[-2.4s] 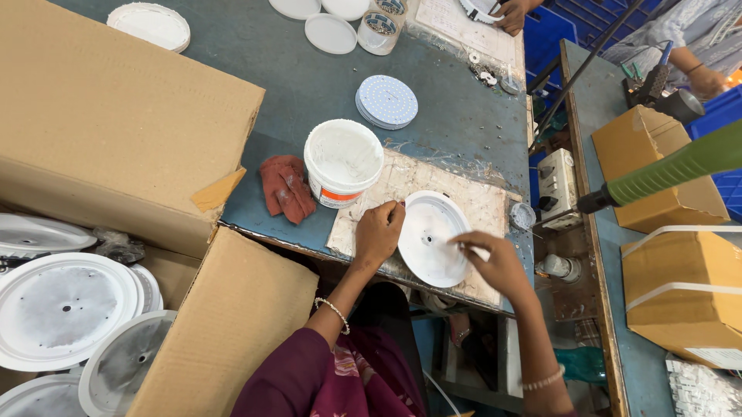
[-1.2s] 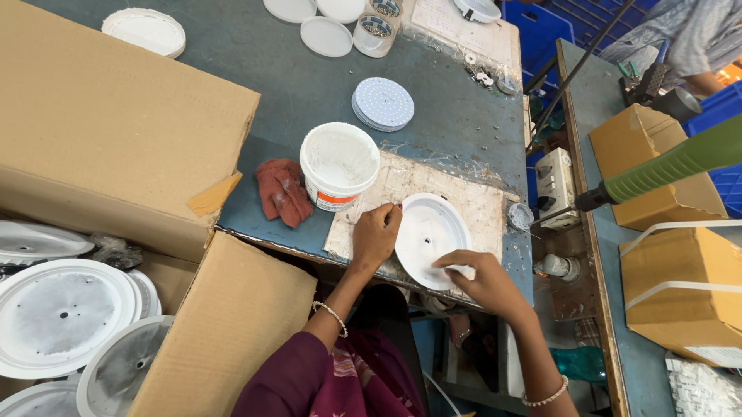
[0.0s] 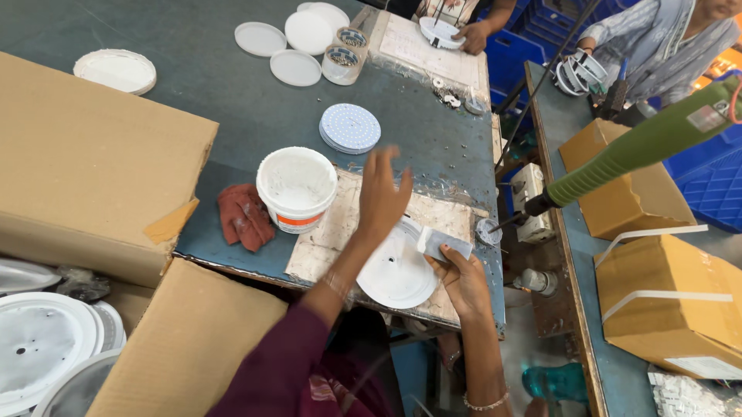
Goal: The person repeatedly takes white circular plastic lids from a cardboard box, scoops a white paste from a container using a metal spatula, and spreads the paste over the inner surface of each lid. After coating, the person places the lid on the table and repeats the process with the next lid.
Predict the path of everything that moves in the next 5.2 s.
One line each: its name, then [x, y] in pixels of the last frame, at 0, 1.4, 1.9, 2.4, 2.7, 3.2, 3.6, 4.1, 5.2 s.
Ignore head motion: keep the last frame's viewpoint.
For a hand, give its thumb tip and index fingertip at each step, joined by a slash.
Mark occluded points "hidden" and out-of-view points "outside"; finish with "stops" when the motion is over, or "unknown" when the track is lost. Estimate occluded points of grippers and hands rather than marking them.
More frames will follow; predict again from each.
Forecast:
metal spatula: [444, 244] [510, 247] [425, 282] [460, 298] [465, 311] [465, 352] [451, 343] [457, 338] [447, 338]
round LED plate with metal back: [350, 126] [442, 206] [404, 291] [416, 315] [428, 326] [423, 310] [418, 310] [419, 318] [413, 302]
left hand: [404, 172]/[391, 152] [424, 181]/[451, 178] [375, 286]/[411, 269] [403, 329]/[416, 275] [432, 353]/[431, 276] [419, 314]/[425, 279] [401, 291]/[423, 295] [387, 279]/[434, 291] [402, 301]/[413, 270]
right hand: [448, 247]/[441, 246] [507, 255]/[503, 242] [422, 312]/[427, 281] [457, 297]/[453, 292] [453, 310]/[453, 303] [452, 339]/[458, 316] [438, 333]/[439, 310] [455, 341]/[445, 321] [434, 336]/[441, 313]

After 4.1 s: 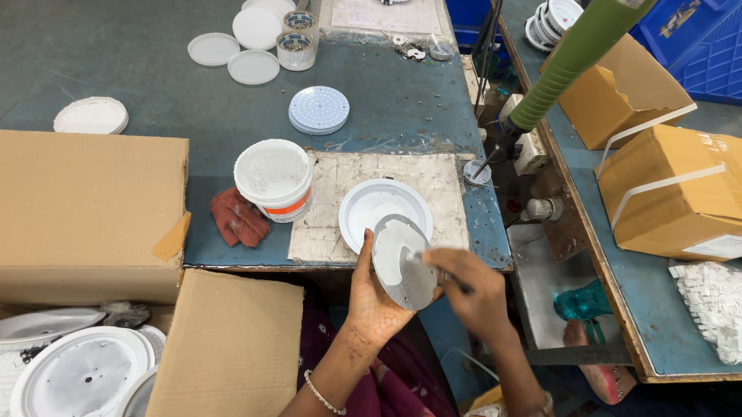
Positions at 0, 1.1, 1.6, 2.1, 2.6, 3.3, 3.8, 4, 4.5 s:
metal spatula: [441, 270] [434, 273] [447, 264] [417, 258] [426, 253] [417, 281] [460, 216] stops
round LED plate with metal back: [405, 262] [397, 250] [401, 242] [396, 244] [399, 245] [407, 250] [395, 220] [390, 222] [392, 216]
left hand: [364, 234]/[415, 235] [381, 249]/[393, 222] [416, 264]/[384, 207] [364, 238]/[398, 225] [368, 236]/[399, 222] [372, 234]/[410, 228] [420, 247]/[395, 195] [418, 255]/[393, 204] [359, 235]/[347, 223]
right hand: [441, 274]/[425, 257] [421, 275]/[424, 253] [430, 265]/[452, 224] [415, 261]/[399, 241] [427, 257]/[423, 238] [425, 281]/[410, 260] [455, 215]/[458, 205] stops

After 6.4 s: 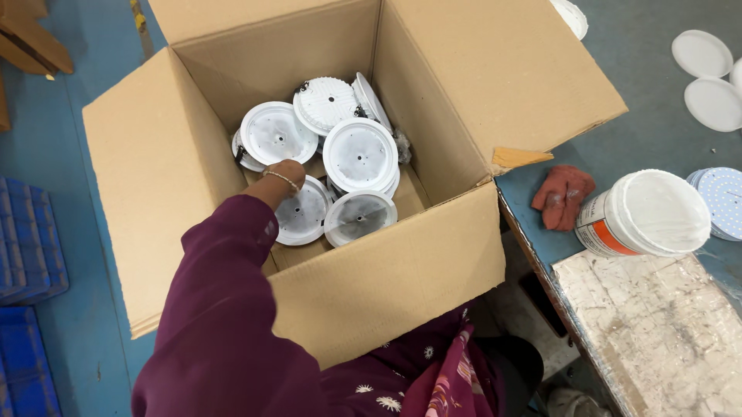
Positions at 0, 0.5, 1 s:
white plastic lid with grey center: [297, 211] [298, 214] [417, 211]
left hand: [289, 186]/[289, 182] [298, 191]/[293, 182] [360, 190]/[372, 190]

